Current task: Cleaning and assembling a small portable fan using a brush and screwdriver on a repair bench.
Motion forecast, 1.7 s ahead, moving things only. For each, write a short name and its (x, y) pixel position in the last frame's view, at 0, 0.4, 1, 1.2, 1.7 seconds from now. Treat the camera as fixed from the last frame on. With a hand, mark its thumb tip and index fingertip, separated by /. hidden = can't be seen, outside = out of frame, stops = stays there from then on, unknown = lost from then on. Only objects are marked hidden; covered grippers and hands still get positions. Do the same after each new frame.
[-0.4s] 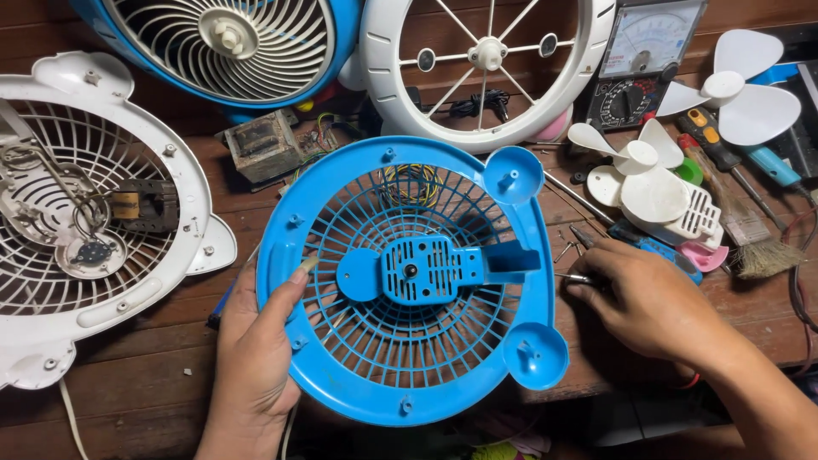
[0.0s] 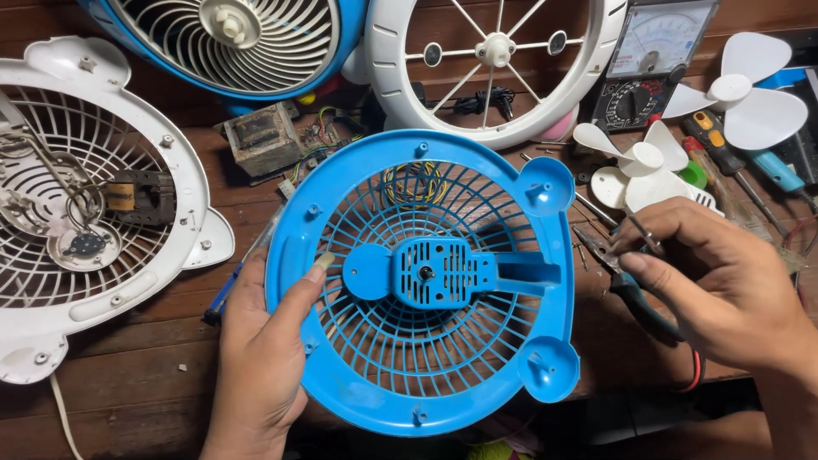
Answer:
small metal rod: (643, 233) (518, 270) (493, 272) (502, 262) (484, 264)
left hand: (318, 265)/(307, 229) (324, 269)/(315, 234) (321, 272)/(318, 246) (322, 273)/(321, 246) (326, 276)/(325, 264)
right hand: (629, 260)/(622, 249) (534, 277)/(531, 269) (523, 274)/(521, 245) (524, 275)/(507, 223) (521, 263)/(486, 215)

